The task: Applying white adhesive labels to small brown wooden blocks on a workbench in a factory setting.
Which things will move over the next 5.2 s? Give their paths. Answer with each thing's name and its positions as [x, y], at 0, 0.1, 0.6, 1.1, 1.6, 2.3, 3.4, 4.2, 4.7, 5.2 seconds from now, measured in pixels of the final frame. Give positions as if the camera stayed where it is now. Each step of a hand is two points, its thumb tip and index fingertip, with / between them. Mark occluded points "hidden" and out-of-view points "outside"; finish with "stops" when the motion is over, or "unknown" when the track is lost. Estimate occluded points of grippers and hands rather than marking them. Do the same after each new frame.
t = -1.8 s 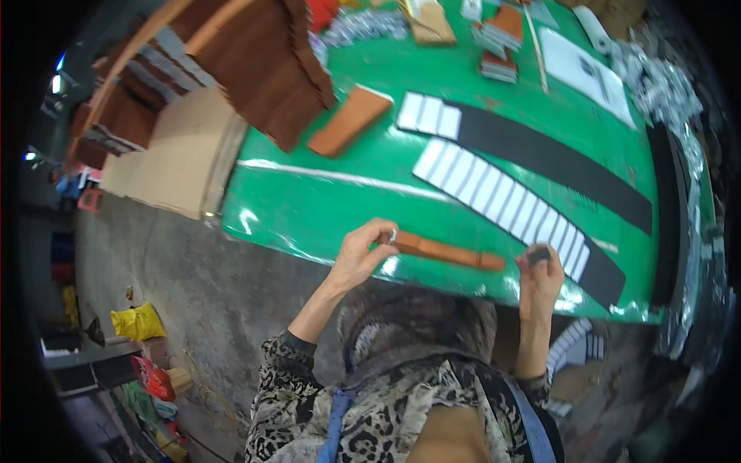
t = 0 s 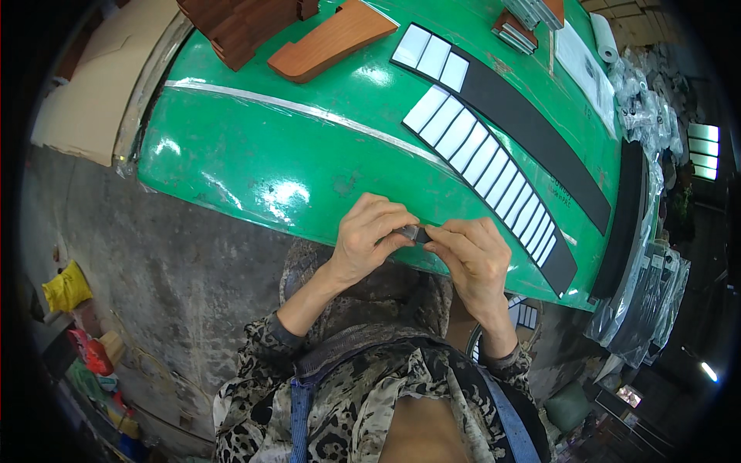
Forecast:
brown wooden block: hidden [426, 214] [445, 239] [468, 241] [459, 237] [447, 240] [473, 236] [445, 240] stops
small black adhesive pad: [421, 235] [421, 235] [419, 228] hidden hidden hidden [414, 205] [391, 229] stops
small black adhesive pad: hidden hidden hidden hidden hidden [450, 58] [517, 230] [481, 251] [477, 251] [474, 251]
left hand: [409, 243]/[415, 217] [409, 243]/[413, 217] [405, 236]/[408, 214] [386, 227]/[410, 220] [385, 231]/[406, 222] [402, 252]/[424, 249] [417, 237]/[434, 229] [429, 256]/[460, 243] stops
right hand: [432, 248]/[433, 229] [432, 248]/[433, 229] [435, 252]/[447, 224] [429, 242]/[438, 221] [511, 217]/[515, 211] [458, 68]/[460, 64] [517, 233]/[507, 215] [485, 263]/[492, 249] unknown

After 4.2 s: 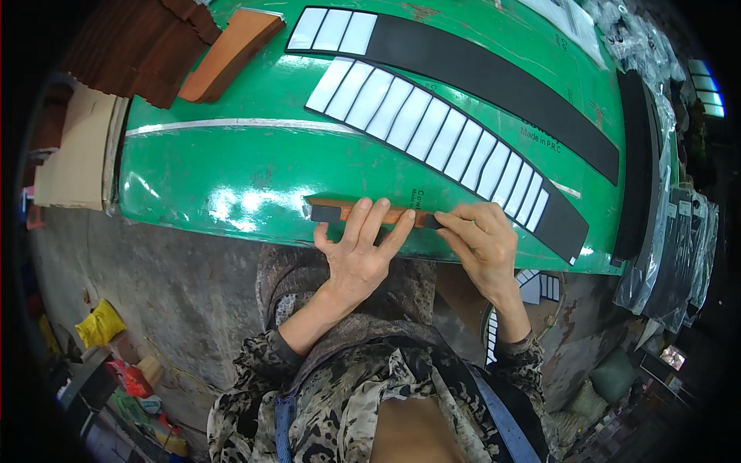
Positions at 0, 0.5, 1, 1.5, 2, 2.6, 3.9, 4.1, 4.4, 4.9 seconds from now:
brown wooden block: [380, 214] [379, 215] [379, 215] [381, 212] [380, 213] [378, 208] outside stops
small black adhesive pad: [326, 213] [328, 214] [327, 215] [318, 205] [314, 202] [323, 191] hidden hidden hidden hidden
left hand: [379, 236]/[408, 215] [381, 237]/[409, 217] [380, 237]/[408, 217] [379, 229]/[404, 212] [381, 230]/[409, 217] [365, 234]/[402, 213] outside outside outside [317, 113]/[326, 86]

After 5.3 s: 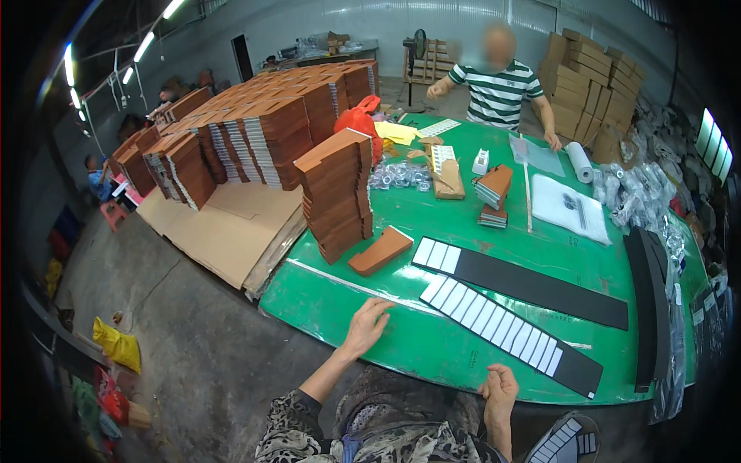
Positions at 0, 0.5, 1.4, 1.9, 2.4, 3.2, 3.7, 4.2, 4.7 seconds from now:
brown wooden block: hidden [336, 140] [406, 268] [454, 339] [456, 345] [457, 330] [444, 365] [454, 344] [469, 353]
left hand: [388, 317]/[393, 305] [365, 283]/[365, 270] [397, 292]/[392, 264] [431, 353]/[447, 335] [431, 342]/[437, 316] [420, 354]/[422, 333] [430, 374]/[454, 341] [427, 349]/[415, 331] [427, 369]/[426, 349]
right hand: [492, 370]/[487, 372] [500, 374]/[491, 379] [481, 334]/[474, 332] [480, 351]/[481, 339] [475, 371]/[478, 359] [476, 362]/[478, 352] [437, 352]/[428, 347] [510, 368]/[508, 359] [558, 360]/[562, 352]

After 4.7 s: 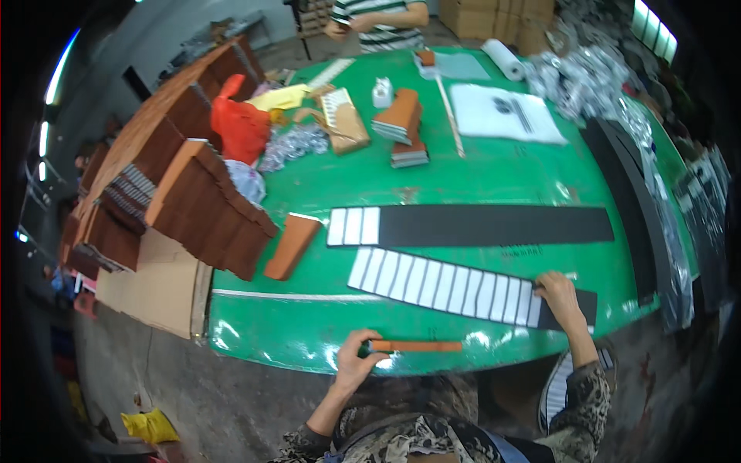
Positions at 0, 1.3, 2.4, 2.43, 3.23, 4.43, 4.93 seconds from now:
small black adhesive pad: hidden hidden [443, 328] [442, 330] [383, 343] hidden hidden
right hand: [538, 294]/[541, 285] [548, 272]/[546, 276] [444, 331]/[434, 317] [444, 334]/[434, 319] [393, 351]/[381, 335] unknown

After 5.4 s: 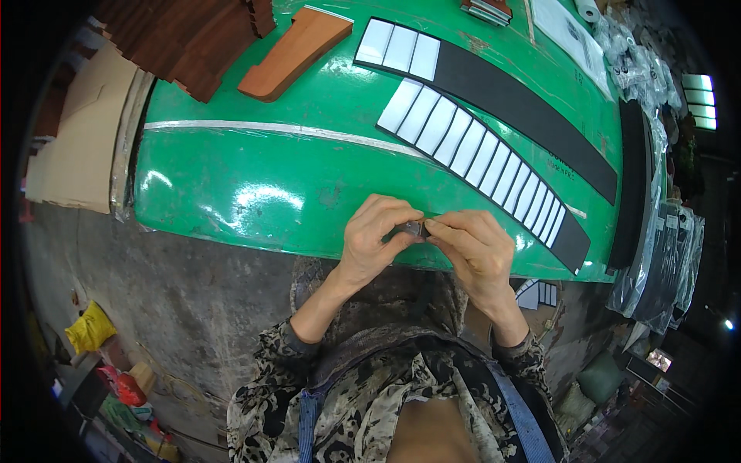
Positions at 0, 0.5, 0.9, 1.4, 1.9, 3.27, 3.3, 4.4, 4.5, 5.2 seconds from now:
brown wooden block: hidden [449, 227] [469, 230] [454, 230] [456, 231] [425, 230] stops
small black adhesive pad: hidden hidden hidden hidden hidden hidden hidden [449, 76] [446, 81] [462, 103]
long black pad sheet with a few white patches: [515, 98] [515, 98] [515, 98] [515, 98] [515, 98] [530, 124] [530, 123] [519, 117] [520, 117] [520, 109]
left hand: [415, 238]/[417, 215] [414, 231]/[414, 211] [405, 226]/[421, 220] [394, 235]/[427, 231] [399, 242]/[435, 236] [429, 82]/[406, 68] [423, 84]/[396, 66] [430, 83]/[415, 81] [435, 82]/[421, 78] [462, 120]/[474, 97]
right hand: [436, 243]/[433, 224] [449, 242]/[464, 207] [439, 249]/[436, 227] [487, 153]/[482, 139] [448, 98]/[448, 80] [460, 81]/[453, 73] [460, 82]/[454, 74] [446, 81]/[453, 87] [451, 81]/[451, 85] [476, 104]/[473, 107]

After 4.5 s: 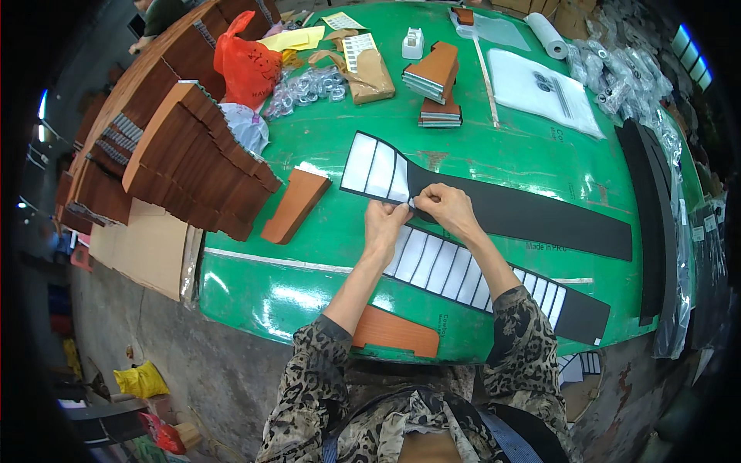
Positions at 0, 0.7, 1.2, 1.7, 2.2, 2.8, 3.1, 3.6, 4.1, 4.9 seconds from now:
small black adhesive pad: [413, 203] [410, 227] [391, 298] [382, 373] [457, 362] [464, 337] [460, 326] [441, 344] [433, 344] [432, 344]
left hand: [406, 206]/[396, 204] [402, 246]/[398, 229] [396, 311]/[391, 292] [385, 385]/[384, 365] [362, 350]/[369, 333] [366, 333]/[361, 318] [371, 334]/[376, 324] [405, 351]/[415, 341] [409, 354]/[419, 344] [410, 353]/[420, 344]
right hand: [414, 203]/[422, 203] [421, 225]/[422, 227] [423, 309]/[419, 288] [394, 378]/[395, 368] [462, 362]/[454, 365] [461, 345]/[456, 330] [458, 336]/[455, 320] [444, 353]/[446, 337] [441, 354]/[439, 339] [441, 353]/[439, 339]

